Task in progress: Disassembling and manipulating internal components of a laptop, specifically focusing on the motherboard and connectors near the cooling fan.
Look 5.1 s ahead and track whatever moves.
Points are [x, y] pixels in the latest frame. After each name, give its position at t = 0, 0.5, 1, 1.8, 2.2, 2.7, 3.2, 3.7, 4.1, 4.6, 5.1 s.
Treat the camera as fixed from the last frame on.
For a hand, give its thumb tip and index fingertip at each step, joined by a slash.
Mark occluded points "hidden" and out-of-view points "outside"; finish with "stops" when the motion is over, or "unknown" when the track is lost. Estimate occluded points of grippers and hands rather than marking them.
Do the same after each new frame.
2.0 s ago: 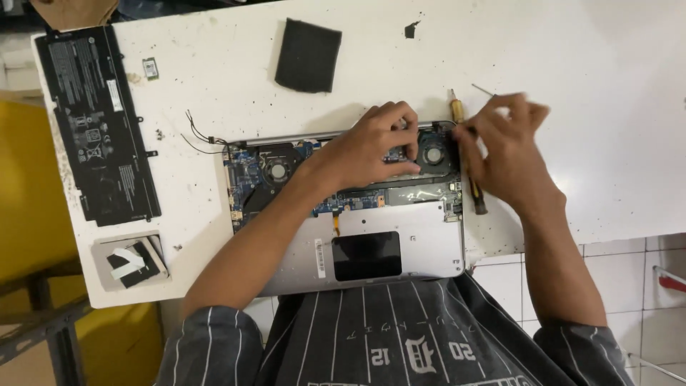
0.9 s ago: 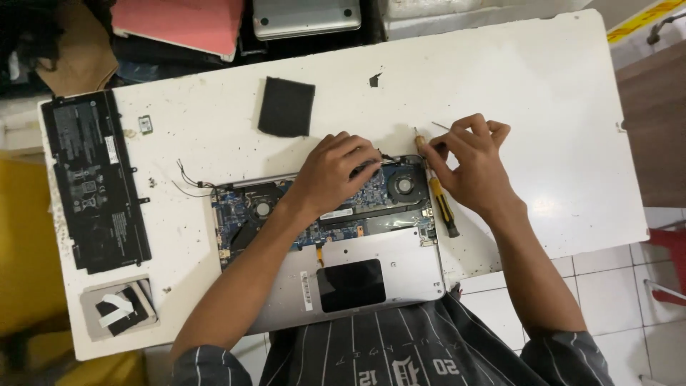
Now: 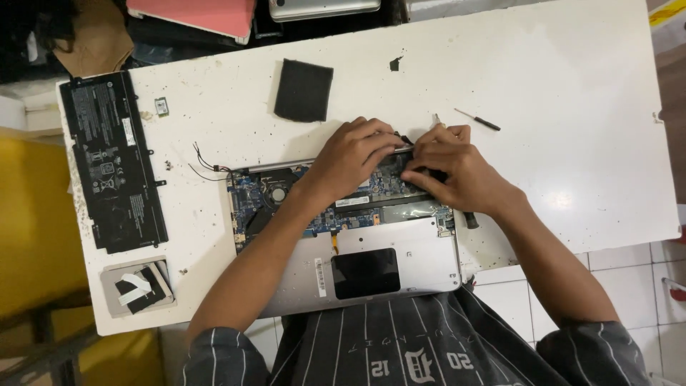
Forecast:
small black cleaning brush: [434, 174] [464, 145] [464, 162] hidden hidden hidden hidden hidden hidden hidden hidden
black laptop cable with connector: [405, 139] [404, 137] [403, 135] [406, 127] [401, 154] [401, 154] [401, 154] [401, 154] hidden hidden hidden
left hand: [393, 147]/[399, 145] [399, 158]/[399, 144] [387, 146]/[397, 144] [395, 187]/[400, 137] [367, 189]/[381, 145] [324, 207]/[330, 149] [341, 219]/[340, 160] [341, 219]/[340, 162] [332, 214]/[339, 165] [306, 216]/[307, 156] [277, 189]/[276, 160]
right hand: [399, 176]/[405, 174] [442, 138]/[449, 141] [440, 163]/[446, 166] [425, 200]/[429, 200] [427, 197]/[434, 193] [366, 220]/[367, 213] [355, 215]/[362, 208] [344, 231]/[350, 227] [336, 229]/[335, 223] [318, 229]/[313, 216] [299, 214]/[296, 204]

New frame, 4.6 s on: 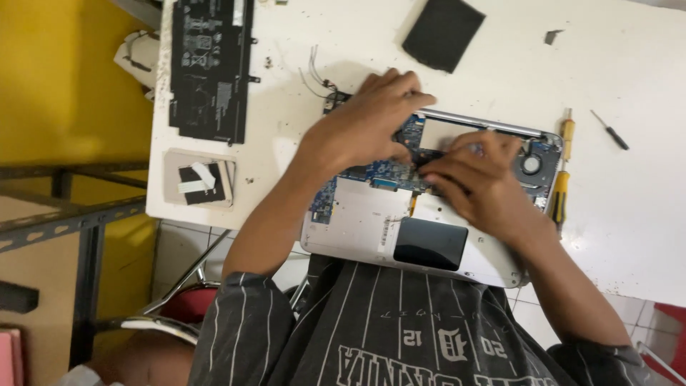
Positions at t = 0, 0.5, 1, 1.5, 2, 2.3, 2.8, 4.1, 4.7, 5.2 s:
small black cleaning brush: hidden hidden hidden [504, 94] [455, 133] stops
left hand: [406, 165]/[434, 102] [394, 126]/[403, 94] [400, 116]/[401, 99] [430, 114]/[429, 107] [415, 106]/[418, 109] [419, 108]/[420, 110] [418, 111]/[414, 111] [419, 114]/[416, 116] [424, 114]/[410, 114] [422, 118]/[410, 118]
right hand: [427, 183]/[425, 167] [413, 161]/[414, 149] [412, 157]/[418, 155] [484, 96]/[476, 111] [436, 127]/[431, 121] [434, 125]/[432, 116] stops

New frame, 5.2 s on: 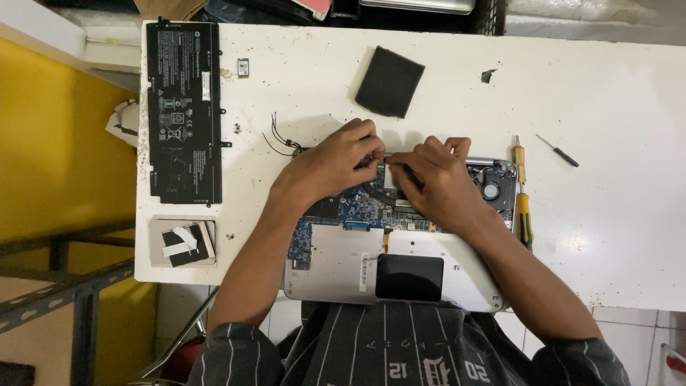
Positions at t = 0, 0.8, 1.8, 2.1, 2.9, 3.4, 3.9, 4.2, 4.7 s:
small black cleaning brush: [413, 175] hidden [597, 177] [624, 181] [474, 168] [481, 164] [480, 170] stops
left hand: [378, 167]/[367, 167] [376, 165]/[366, 168] [359, 161]/[370, 170] [346, 176]/[369, 182] [438, 165]/[439, 166] [417, 173]/[437, 163] [420, 167]/[437, 162] [430, 166]/[432, 165] [426, 164]/[432, 166]
right hand: [393, 168]/[390, 162] [396, 179]/[390, 178] [578, 163]/[550, 159] [615, 170]/[583, 159] [455, 171]/[454, 162] [456, 166]/[456, 159] [455, 169]/[453, 160] stops

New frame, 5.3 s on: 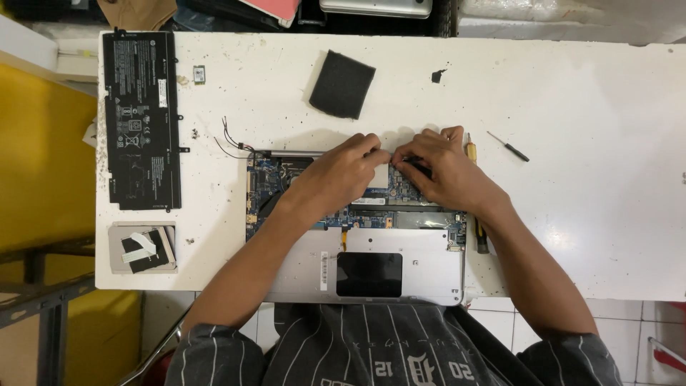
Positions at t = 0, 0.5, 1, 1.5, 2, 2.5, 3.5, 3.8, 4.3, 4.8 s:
small black cleaning brush: [420, 165] [426, 163] [503, 126] [488, 135] [453, 167] [446, 171] [447, 162] [441, 161] [441, 163] hidden
black laptop cable with connector: [419, 172] [419, 172] [419, 172] [439, 161] [429, 148] [431, 148] hidden hidden hidden hidden
left hand: [375, 164]/[376, 168] [379, 167]/[374, 174] [410, 192]/[407, 159] [426, 163]/[438, 165] [430, 152]/[436, 144] stops
right hand: [399, 171]/[393, 160] [400, 169]/[399, 158] [499, 115]/[481, 129] [467, 143]/[479, 133] [423, 168]/[424, 158] [416, 172]/[421, 168] [412, 163]/[424, 161] [410, 167]/[420, 162] [413, 158]/[420, 150] [409, 163]/[413, 150]

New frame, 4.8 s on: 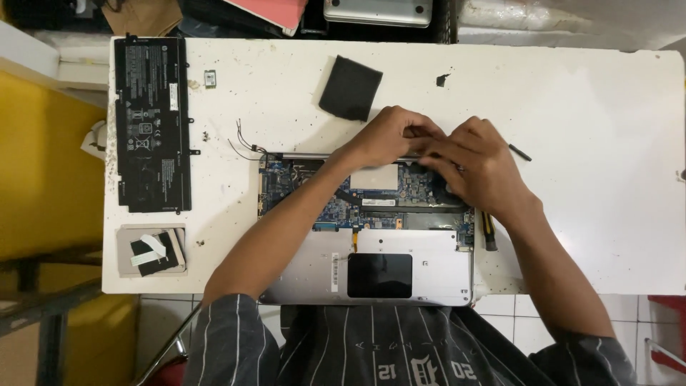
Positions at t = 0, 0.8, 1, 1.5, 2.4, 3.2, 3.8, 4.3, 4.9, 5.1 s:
black laptop cable with connector: hidden [436, 149] [436, 147] [439, 146] [445, 147] stops
left hand: [440, 147]/[445, 141] [441, 145]/[449, 137] [441, 144]/[449, 136] [440, 142]/[448, 138] [448, 157]/[451, 141] [444, 152]/[450, 143] stops
right hand: [422, 161]/[426, 149] [416, 168]/[418, 163] [414, 168]/[416, 164] [417, 176]/[418, 172] [450, 146]/[451, 139] [462, 166]/[465, 169] [470, 176]/[467, 174] [466, 171]/[466, 171] [456, 157]/[463, 156] [428, 188]/[429, 188]

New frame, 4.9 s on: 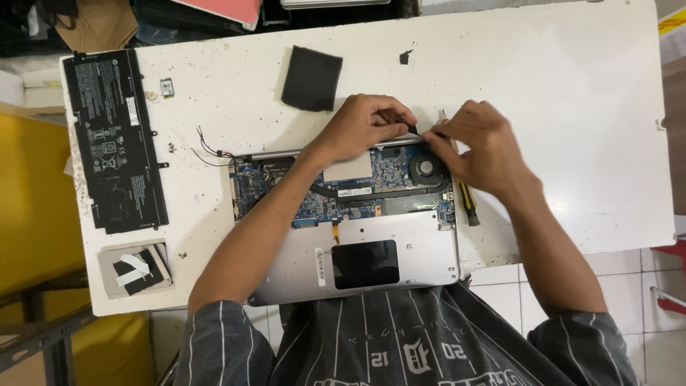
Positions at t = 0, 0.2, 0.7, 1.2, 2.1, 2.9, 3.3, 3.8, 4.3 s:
small black cleaning brush: hidden [430, 167] hidden hidden [454, 140] [447, 148] [471, 139] [460, 145] [456, 146]
black laptop cable with connector: [414, 130] [413, 130] hidden hidden [410, 138] [407, 151] [412, 144] stops
left hand: [412, 134]/[415, 124] [410, 133]/[416, 123] [406, 133]/[412, 124] [409, 133]/[415, 124] [410, 145]/[420, 113] [415, 166]/[418, 144] [411, 149]/[410, 146] [418, 146]/[419, 144] [418, 145]/[421, 135]
right hand: [423, 137]/[430, 134] [397, 173]/[399, 172] [362, 171]/[370, 169] [377, 164]/[380, 161] [418, 146]/[419, 135] [421, 158]/[420, 146] [442, 146]/[436, 138] [435, 152]/[433, 143] [428, 151]/[431, 142]

